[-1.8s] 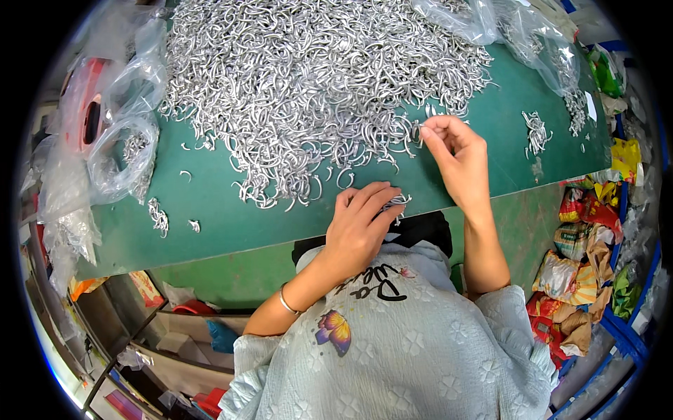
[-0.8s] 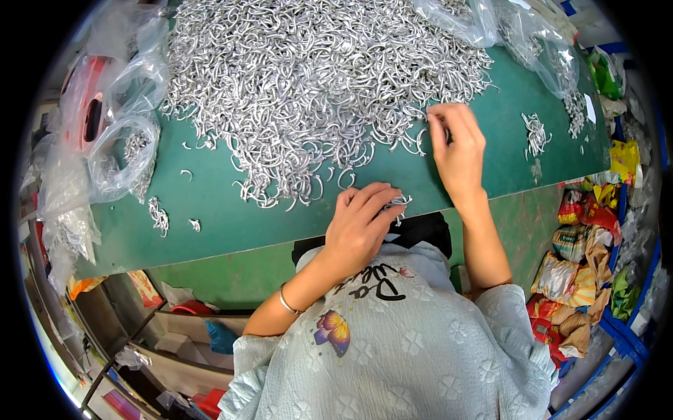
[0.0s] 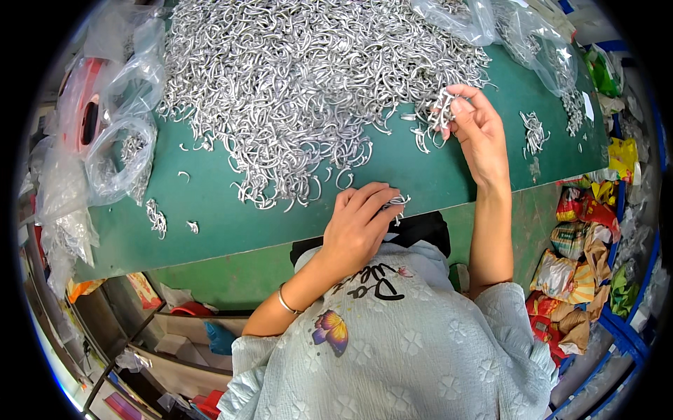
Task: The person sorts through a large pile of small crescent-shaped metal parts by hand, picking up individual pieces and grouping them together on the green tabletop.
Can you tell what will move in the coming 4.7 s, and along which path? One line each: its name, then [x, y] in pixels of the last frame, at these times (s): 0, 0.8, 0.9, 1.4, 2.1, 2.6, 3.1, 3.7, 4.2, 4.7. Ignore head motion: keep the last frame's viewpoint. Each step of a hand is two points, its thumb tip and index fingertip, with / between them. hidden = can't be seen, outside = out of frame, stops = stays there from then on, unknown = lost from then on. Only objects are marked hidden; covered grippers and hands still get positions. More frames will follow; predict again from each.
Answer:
right hand: [452, 103]/[441, 94] [414, 140]/[419, 125] [418, 132]/[422, 124] [539, 82]/[537, 79] [380, 171]/[380, 131] [440, 143]/[443, 134] [432, 140]/[434, 128] [435, 143]/[437, 139] [432, 128]/[431, 118] [431, 124]/[435, 122]

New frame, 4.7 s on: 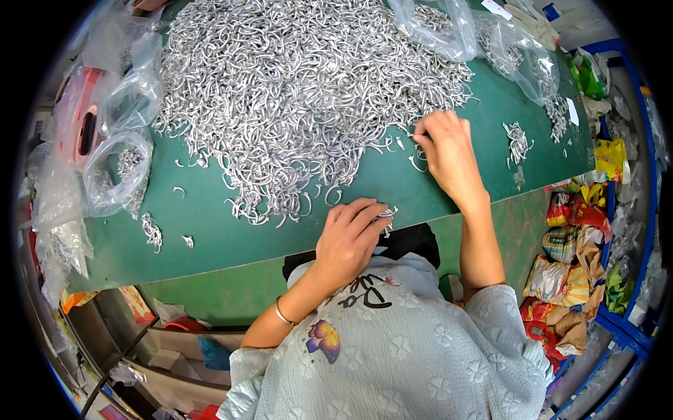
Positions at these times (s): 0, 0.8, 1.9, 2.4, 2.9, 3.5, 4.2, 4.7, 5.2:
right hand: [416, 140]/[419, 138] [404, 151]/[407, 141] [378, 178]/[360, 162] [386, 162]/[380, 147] [392, 170]/[389, 155] [384, 173]/[387, 165] [399, 167]/[401, 162] [385, 164]/[386, 153] [378, 168]/[380, 157]

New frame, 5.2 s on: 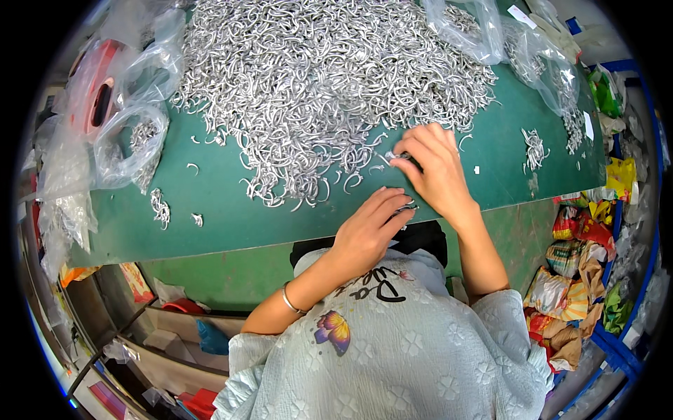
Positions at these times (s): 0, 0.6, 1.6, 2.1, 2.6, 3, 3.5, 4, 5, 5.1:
single crescent-shaped metal part: hidden hidden hidden hidden [422, 128] [426, 145] hidden hidden hidden hidden
right hand: [398, 160]/[401, 149] [396, 157]/[398, 146] [421, 147]/[425, 119] [409, 142]/[408, 134] [423, 134]/[418, 128] [427, 143]/[413, 139] [405, 158]/[407, 146] [421, 160]/[432, 147] [409, 174]/[414, 171] [402, 160]/[407, 151]

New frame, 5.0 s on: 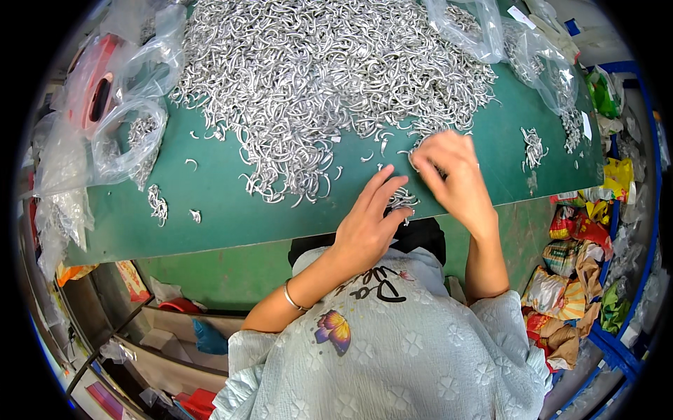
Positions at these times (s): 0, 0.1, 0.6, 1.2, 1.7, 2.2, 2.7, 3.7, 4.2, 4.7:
small bunch of crescent-shaped metal parts: [401, 199] [401, 199] [401, 199] [401, 199] [401, 199] [401, 199] [401, 199] [396, 205] [390, 229] [479, 215]
left hand: [390, 220]/[408, 207] [391, 220]/[407, 210] [391, 222]/[408, 212] [391, 220]/[403, 215] [391, 219]/[403, 215] [392, 220]/[405, 215] [394, 219]/[407, 212] [375, 208]/[403, 214] [367, 204]/[397, 211] [457, 186]/[470, 200]
right hand: [410, 171]/[414, 168] [403, 157]/[408, 148] [443, 127]/[446, 128] [414, 157]/[425, 147] [422, 156]/[427, 138] [452, 140]/[458, 131] [453, 158]/[454, 153] [396, 219]/[390, 190] [390, 261]/[390, 254] [499, 221]/[500, 202]

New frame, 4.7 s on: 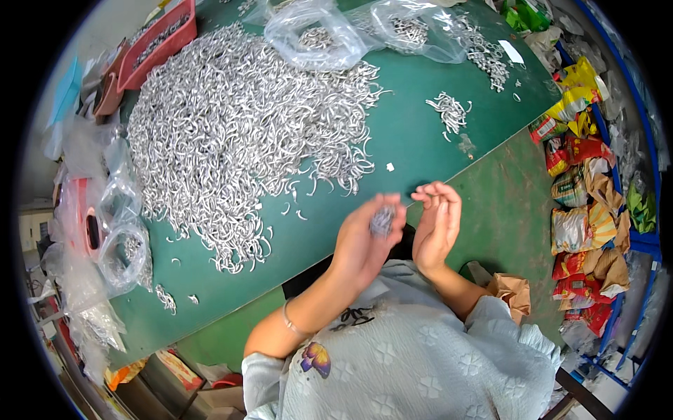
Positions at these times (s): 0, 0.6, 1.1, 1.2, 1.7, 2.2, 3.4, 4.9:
left hand: [379, 194]/[399, 199] [430, 90]/[416, 79] [430, 211]/[442, 199] [397, 249]/[406, 236] [326, 264]/[326, 251] [294, 302]/[295, 297] [318, 332]/[322, 330] [344, 274]/[334, 268]
right hand: [441, 204]/[434, 185] [465, 187]/[461, 171] [408, 222]/[417, 206] [405, 243]/[416, 224] [427, 235]/[432, 236] [429, 229]/[438, 231] [450, 249]/[442, 257] [413, 204]/[405, 208]

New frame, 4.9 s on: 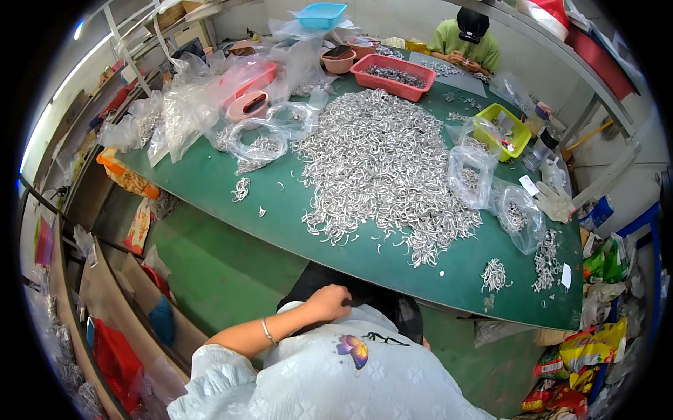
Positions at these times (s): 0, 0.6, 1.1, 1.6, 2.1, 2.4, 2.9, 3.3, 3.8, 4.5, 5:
left hand: [347, 311]/[343, 303] [284, 273]/[288, 283] [281, 327]/[280, 337] [260, 347]/[262, 363] [319, 306]/[310, 320] [320, 302]/[310, 308] [321, 305]/[321, 306] [313, 306]/[313, 304] [316, 296]/[318, 289] [318, 298]/[318, 287] [317, 298]/[315, 293]
right hand: [416, 331]/[408, 329] [421, 344]/[414, 341] [423, 347]/[418, 346] [423, 364]/[421, 364] [419, 373]/[420, 371] [428, 368]/[434, 367] [405, 145]/[404, 143] [381, 119]/[383, 118] [384, 136]/[379, 130] [364, 203]/[355, 193] [402, 106]/[399, 102]

